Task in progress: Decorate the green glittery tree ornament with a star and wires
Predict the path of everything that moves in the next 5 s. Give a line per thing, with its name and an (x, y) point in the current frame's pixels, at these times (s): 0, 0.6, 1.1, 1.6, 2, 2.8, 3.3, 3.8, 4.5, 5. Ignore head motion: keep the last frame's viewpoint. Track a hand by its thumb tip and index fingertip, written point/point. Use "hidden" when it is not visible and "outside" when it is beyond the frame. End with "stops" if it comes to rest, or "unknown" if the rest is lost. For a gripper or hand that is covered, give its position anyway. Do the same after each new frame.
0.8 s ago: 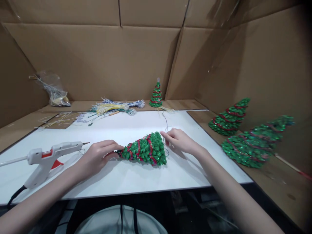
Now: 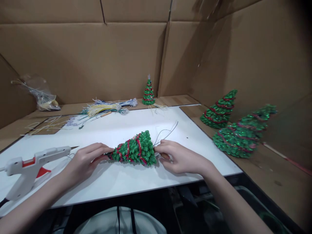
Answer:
left hand: (106, 155)/(113, 152) (106, 155)/(114, 152) (105, 155)/(113, 152) (105, 155)/(114, 152) (105, 156)/(114, 152) (105, 156)/(113, 153) (105, 155)/(113, 153) (104, 156)/(114, 152) (94, 154)/(100, 156) (101, 153)/(107, 155)
right hand: (167, 161)/(168, 160) (161, 153)/(163, 155) (157, 149)/(156, 155) (155, 147)/(150, 155) (164, 158)/(163, 161) (160, 152)/(163, 152) (159, 145)/(171, 154) (160, 156)/(167, 157) (153, 152)/(160, 155) (146, 154)/(144, 156)

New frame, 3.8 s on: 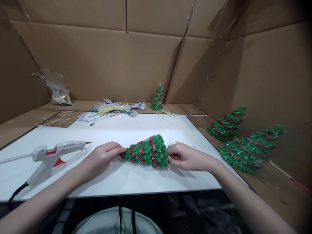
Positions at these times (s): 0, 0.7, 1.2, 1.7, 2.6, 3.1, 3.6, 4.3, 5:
clear star topper with wires: hidden (109, 157) hidden hidden (116, 155) (113, 156) (115, 156) hidden hidden
left hand: (117, 154)/(126, 152) (109, 151)/(113, 154) (114, 151)/(119, 154) (115, 151)/(119, 153) (115, 152)/(119, 154) (114, 151)/(115, 153) (114, 151)/(116, 155) (116, 151)/(117, 156) (115, 155)/(112, 160)
right hand: (171, 160)/(178, 163) (165, 156)/(171, 160) (157, 157)/(155, 159) (164, 156)/(168, 158) (171, 160)/(170, 158) (168, 161)/(176, 162) (160, 157)/(151, 156) (154, 157)/(144, 153) (152, 156)/(142, 150)

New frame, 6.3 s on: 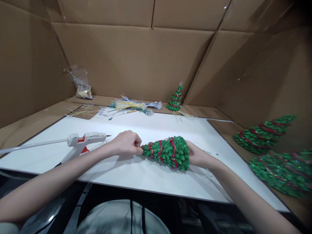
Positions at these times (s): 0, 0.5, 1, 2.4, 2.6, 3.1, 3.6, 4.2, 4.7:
green glittery tree ornament with red garland: (169, 153) (168, 153) (161, 151) (158, 152) stops
white hot glue gun: (82, 143) (82, 143) (82, 143) (85, 141) (88, 145) (107, 154) stops
left hand: (138, 150)/(132, 150) (136, 150)/(133, 151) (129, 147)/(130, 150) (88, 150)/(89, 146) (90, 156)/(98, 152) (106, 161)/(103, 167) unknown
right hand: (173, 159)/(166, 151) (172, 159)/(167, 155) (164, 157)/(157, 150) (167, 158)/(168, 162) (166, 159)/(167, 162) (166, 160)/(168, 164) (165, 160)/(169, 166) (169, 159)/(172, 166) (169, 159)/(173, 166)

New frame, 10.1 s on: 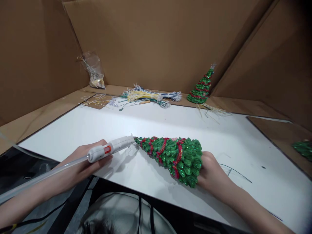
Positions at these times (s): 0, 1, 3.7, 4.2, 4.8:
white hot glue gun: hidden (92, 138) (90, 132) stops
clear star topper with wires: (132, 136) (130, 140) (126, 155) (126, 156) hidden

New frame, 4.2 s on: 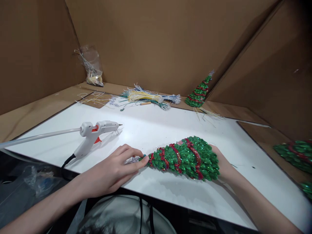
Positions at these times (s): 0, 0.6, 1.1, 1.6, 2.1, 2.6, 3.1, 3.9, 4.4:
left hand: (134, 171)/(151, 162) (139, 159)/(147, 157) (143, 158)/(146, 159) (143, 159)/(147, 160) (143, 162)/(147, 160) (143, 161)/(148, 159) (144, 160)/(144, 162) (143, 158)/(143, 163) (145, 161)/(146, 164)

